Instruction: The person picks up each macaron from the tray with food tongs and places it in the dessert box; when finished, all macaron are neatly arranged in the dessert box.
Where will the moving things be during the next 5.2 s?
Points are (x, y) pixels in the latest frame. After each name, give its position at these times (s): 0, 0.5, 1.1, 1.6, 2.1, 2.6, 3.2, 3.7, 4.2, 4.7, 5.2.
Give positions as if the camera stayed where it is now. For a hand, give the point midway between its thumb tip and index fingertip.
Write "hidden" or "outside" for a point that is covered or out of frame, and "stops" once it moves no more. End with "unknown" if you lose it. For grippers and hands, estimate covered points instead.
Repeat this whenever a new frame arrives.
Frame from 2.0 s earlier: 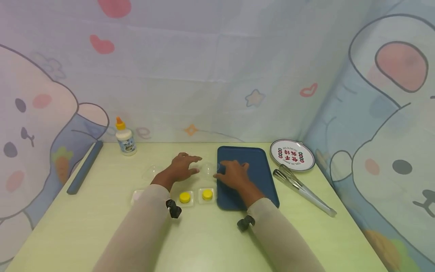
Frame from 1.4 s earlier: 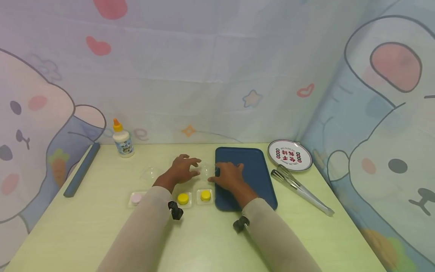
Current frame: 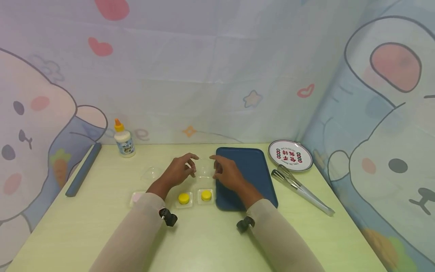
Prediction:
clear plastic dome lid: (205, 169) (205, 171) (203, 178) (205, 182) (206, 188) (206, 192) stops
left hand: (197, 162) (197, 168) (196, 176) (199, 181) (200, 186) (200, 189) (200, 190) (200, 191) (196, 184) (177, 171) (175, 171)
right hand: (210, 165) (211, 165) (210, 178) (211, 182) (211, 186) (211, 189) (211, 189) (211, 191) (210, 187) (204, 179) (197, 173)

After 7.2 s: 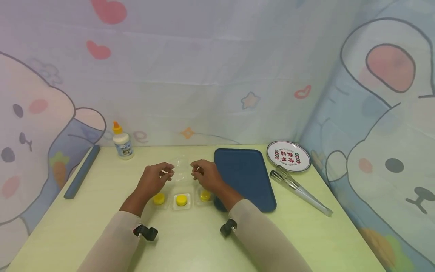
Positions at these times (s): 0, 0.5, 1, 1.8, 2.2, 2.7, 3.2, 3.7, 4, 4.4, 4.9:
clear plastic dome lid: (182, 175) (180, 176) (180, 183) (181, 193) (181, 196) stops
left hand: (174, 169) (176, 175) (175, 182) (178, 191) (177, 194) (177, 196) (177, 197) (174, 190) (167, 179) (168, 169) (171, 164)
right hand: (191, 167) (188, 175) (187, 182) (188, 189) (187, 193) (187, 194) (188, 194) (187, 191) (186, 185) (186, 176) (185, 167)

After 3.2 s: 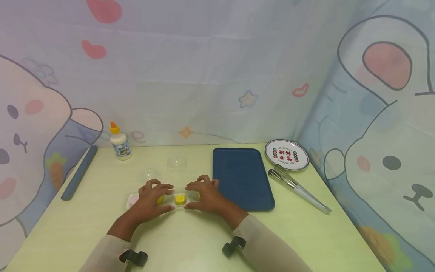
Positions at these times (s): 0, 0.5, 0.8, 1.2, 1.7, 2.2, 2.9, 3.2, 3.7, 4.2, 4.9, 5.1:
clear plastic dome lid: (177, 162) (177, 162) (177, 162) (177, 162) (177, 162) (177, 162) (176, 163) (177, 166) (176, 170) (172, 171) (166, 179) (162, 183)
left hand: (176, 197) (172, 190) (165, 179) (166, 169) (169, 164) (171, 163) (172, 160) (170, 159) (169, 163) (168, 165) (162, 176) (159, 179)
right hand: (186, 193) (186, 191) (184, 185) (184, 176) (183, 167) (181, 164) (183, 163) (185, 165) (185, 162) (181, 166) (173, 178) (170, 181)

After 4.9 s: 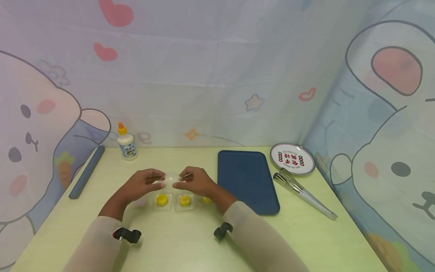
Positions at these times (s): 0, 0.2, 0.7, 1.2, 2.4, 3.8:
clear plastic dome lid: (171, 180) (167, 184) (162, 193) (162, 197) stops
left hand: (167, 177) (165, 180) (160, 189) (159, 195) (160, 195) (150, 171)
right hand: (178, 179) (175, 182) (170, 192) (168, 194) (170, 195) (167, 173)

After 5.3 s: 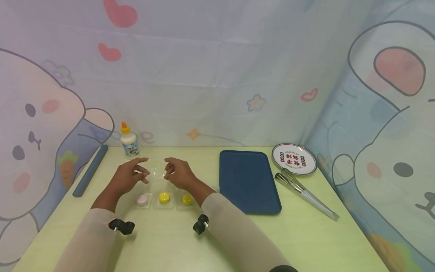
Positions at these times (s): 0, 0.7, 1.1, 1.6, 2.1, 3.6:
clear plastic dome lid: (156, 173) (149, 175) (145, 180) (141, 191) (141, 195) (142, 197)
left hand: (151, 164) (146, 170) (142, 176) (141, 186) (141, 191) (142, 192)
right hand: (167, 166) (157, 173) (154, 178) (151, 187) (151, 192) (152, 195)

